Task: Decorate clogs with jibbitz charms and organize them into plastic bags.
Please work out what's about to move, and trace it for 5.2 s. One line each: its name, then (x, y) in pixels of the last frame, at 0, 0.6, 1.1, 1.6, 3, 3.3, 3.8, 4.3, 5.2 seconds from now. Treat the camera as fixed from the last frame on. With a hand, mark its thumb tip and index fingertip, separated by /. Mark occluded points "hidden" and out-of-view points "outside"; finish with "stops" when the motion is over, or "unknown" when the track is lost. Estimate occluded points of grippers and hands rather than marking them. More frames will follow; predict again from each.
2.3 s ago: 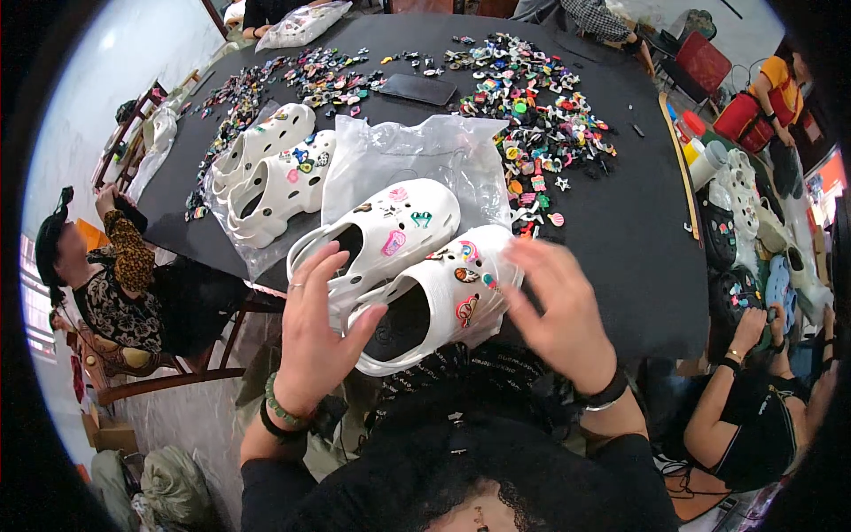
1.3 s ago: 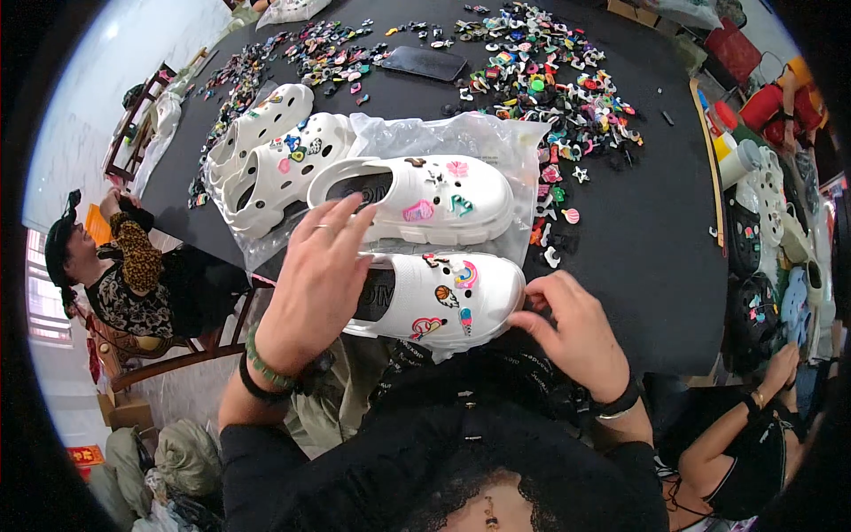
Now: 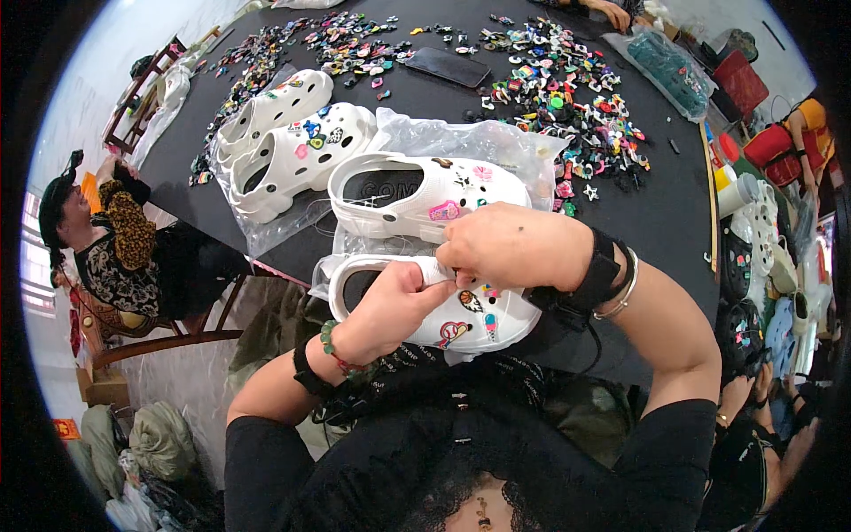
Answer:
white clog with rainbow and basketball charms: (432, 303) (428, 302) (439, 312) (439, 312) (439, 312) (439, 312) (439, 312) (439, 312) (448, 311)
white clog with pink flower and teal charms: (428, 196) (428, 196) (428, 196) (437, 203) (437, 208) (442, 212) (441, 208) (449, 203) (448, 206)
left hand: (458, 287)/(470, 283) (457, 274)/(471, 272) (402, 231)/(375, 254) (421, 139)/(425, 184) (452, 200)/(458, 198) (436, 182)/(445, 192) (442, 175)/(447, 190) (442, 152)/(441, 181) (423, 279)/(424, 218)
right hand: (473, 276)/(474, 268) (492, 288)/(498, 279) (582, 238)/(592, 241) (536, 205)/(551, 192) (466, 190)/(465, 182) (475, 203)/(471, 186) (460, 202)/(472, 189) (575, 225)/(591, 224) (553, 285)/(561, 261)

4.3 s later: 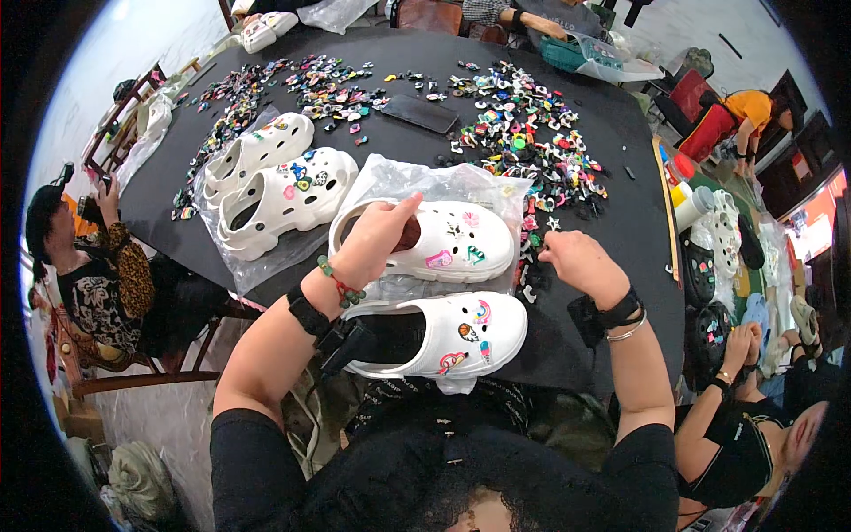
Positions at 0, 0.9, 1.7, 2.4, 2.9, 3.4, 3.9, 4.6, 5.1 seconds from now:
white clog with rainbow and basketball charms: (432, 335) (434, 333) (430, 329) (444, 336) (533, 378) (524, 372) (523, 370) (517, 371) (542, 369)
white clog with pink flower and teal charms: (425, 241) (427, 243) (411, 243) (414, 248) (503, 268) (509, 288) (510, 289) (509, 290) (532, 270)
translucent white plastic bag: (436, 233) (436, 233) (425, 229) (434, 238) (520, 267) (501, 267) (501, 267) (505, 270) (558, 258)
left hand: (419, 194)/(418, 221) (406, 310)/(405, 255) (382, 302)/(376, 291) (374, 303)/(368, 298) (434, 340)/(465, 321) (473, 342)/(485, 327) (484, 347)/(497, 330) (485, 347)/(500, 328) (495, 335)/(510, 323)
right hand: (540, 254)/(555, 251) (524, 310)/(530, 287) (503, 292)/(509, 271) (507, 290)/(501, 293) (588, 322)/(584, 321) (665, 269)/(663, 263) (606, 203)/(609, 190) (581, 312)/(586, 310) (610, 300)/(612, 299)

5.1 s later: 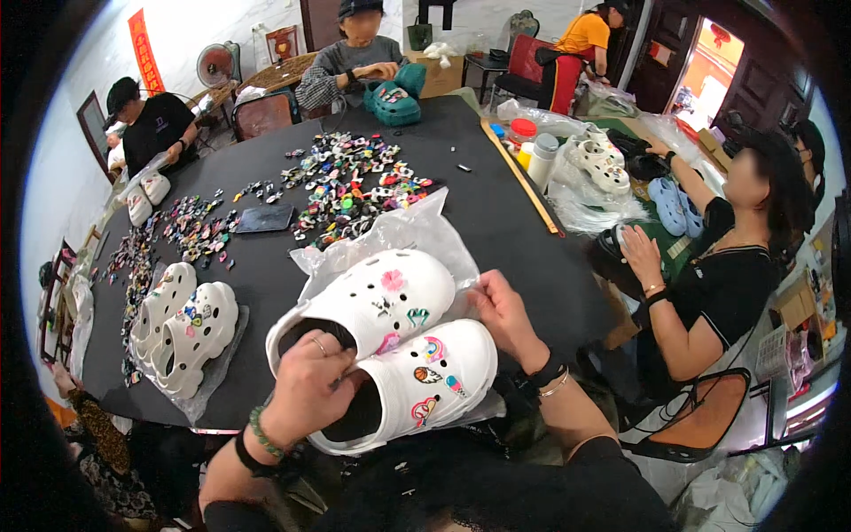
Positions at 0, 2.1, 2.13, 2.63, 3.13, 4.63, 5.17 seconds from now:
white clog with rainbow and basketball charms: (410, 386) (539, 292) stops
white clog with pink flower and teal charms: (366, 310) (509, 241) stops
cream clog with blue and 'I love cats' charms: (195, 339) (205, 335) (204, 334) (207, 332) (201, 332) (306, 386) (304, 387)
cream clog with green lettering charm: (161, 310) (163, 309) (163, 307) (167, 305) (169, 305) (247, 357) (247, 359)
translucent white plastic bag: (396, 286) (516, 284) stops
clear plastic bag: (193, 359) (193, 359) (193, 359) (193, 359) (190, 348) (293, 400) (288, 392)
green avocado charm: (197, 321) (210, 315) (209, 314) (212, 314) (204, 311) (317, 367) (318, 367)
left hand: (357, 376)/(360, 361) (181, 345)/(163, 333) (183, 346)/(168, 336) (180, 340)/(161, 325) (176, 335)/(164, 329) (265, 389)/(241, 377) (211, 433)/(210, 429)
right hand: (472, 293)/(478, 290) (425, 346)/(414, 338) (423, 347)/(413, 339) (303, 360)/(283, 355) (258, 377)/(236, 363) (404, 374)/(389, 348) (409, 371)/(393, 348)

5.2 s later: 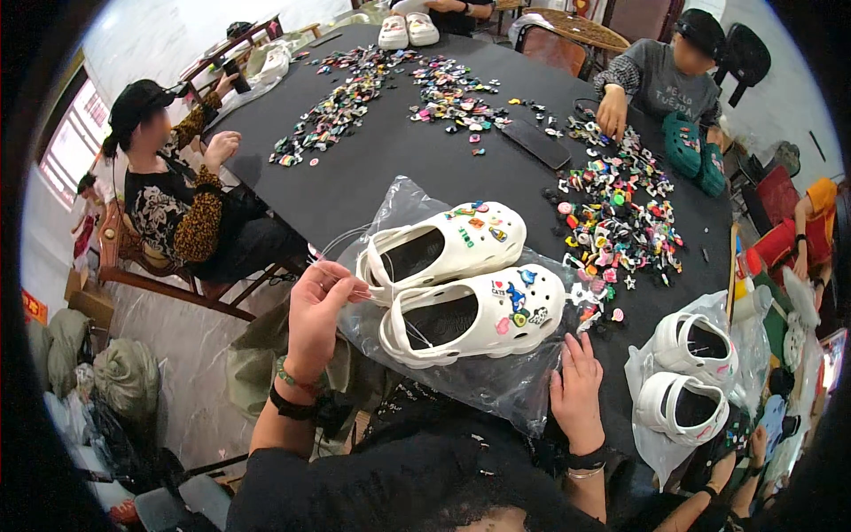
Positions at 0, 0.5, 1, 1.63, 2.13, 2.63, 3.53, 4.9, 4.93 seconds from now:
cream clog with blue and 'I love cats' charms: (472, 317) (472, 317) (472, 317) (472, 317) (481, 310) (482, 307) (476, 301) (487, 306) (488, 306)
left hand: (347, 279)/(348, 275) (324, 297)/(322, 292) (329, 289)/(328, 293) (377, 311)/(391, 286) (484, 298)/(498, 306) (480, 333)/(497, 318) (485, 307)/(493, 309) (502, 310)/(510, 312) (503, 310)/(510, 312)
right hand: (558, 376)/(566, 348) (558, 376)/(564, 350) (573, 383)/(570, 376) (525, 373)/(522, 352) (524, 371)/(523, 349) (529, 349)/(540, 328) (518, 319)/(528, 307) (522, 328)/(540, 315) (522, 327)/(540, 314)

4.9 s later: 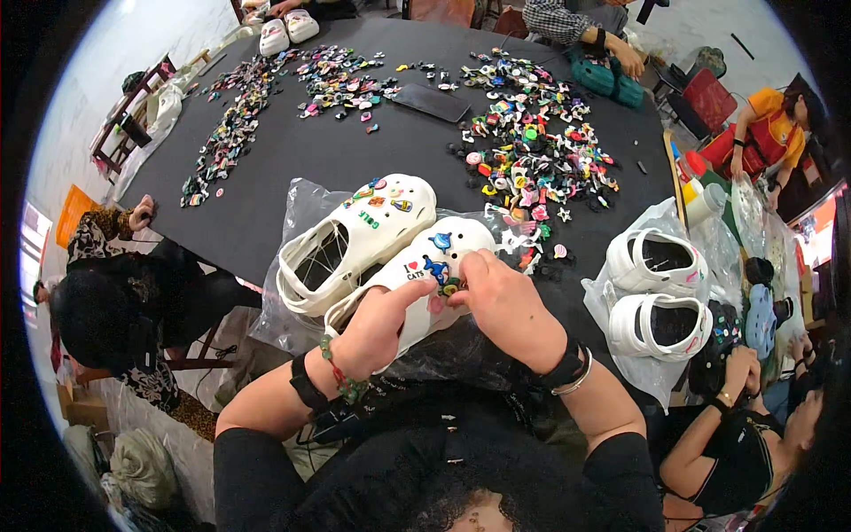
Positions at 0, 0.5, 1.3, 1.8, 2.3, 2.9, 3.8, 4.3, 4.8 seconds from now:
cream clog with blue and 'I love cats' charms: (419, 282) (417, 278) hidden hidden (421, 281) (419, 285) (417, 287) (405, 294) (404, 292)
right hand: (456, 295)/(471, 276) (444, 297)/(453, 281) (423, 290)/(434, 282) (434, 301)/(433, 293) (445, 307)/(446, 291) (452, 336)/(449, 327) (491, 288)/(494, 255) (437, 321)/(420, 271) (434, 315)/(419, 267)

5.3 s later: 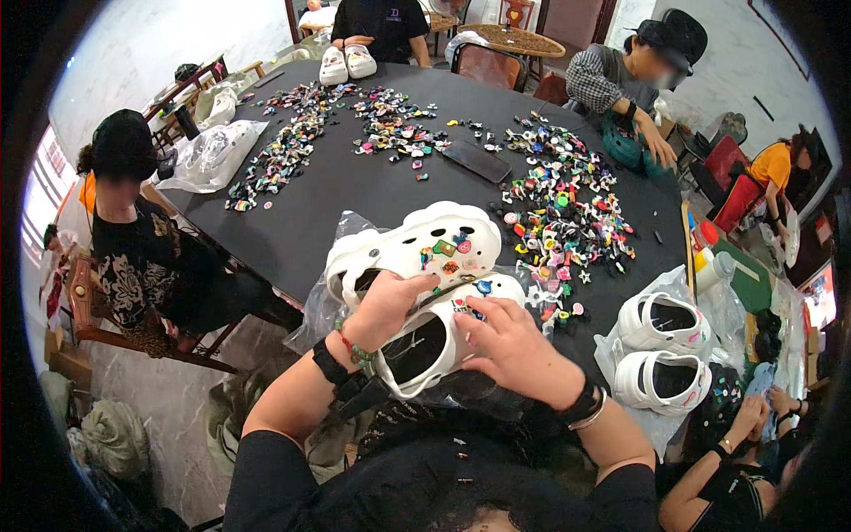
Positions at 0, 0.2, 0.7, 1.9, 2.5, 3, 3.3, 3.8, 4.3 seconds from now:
left hand: (439, 276)/(449, 259) (439, 278)/(447, 260) (433, 277)/(441, 259) (421, 250)/(432, 244) (423, 244)/(441, 241) (422, 244)/(440, 239) (422, 246)/(440, 241) (420, 245)/(437, 242) (395, 230)/(415, 233)
right hand: (474, 357)/(465, 313) (485, 311)/(484, 278) (442, 253)/(441, 242) (469, 269)/(467, 261) (536, 261)/(535, 254) (471, 252)/(463, 237) (466, 265)/(450, 247) (463, 261)/(443, 246) (488, 230)/(500, 238)

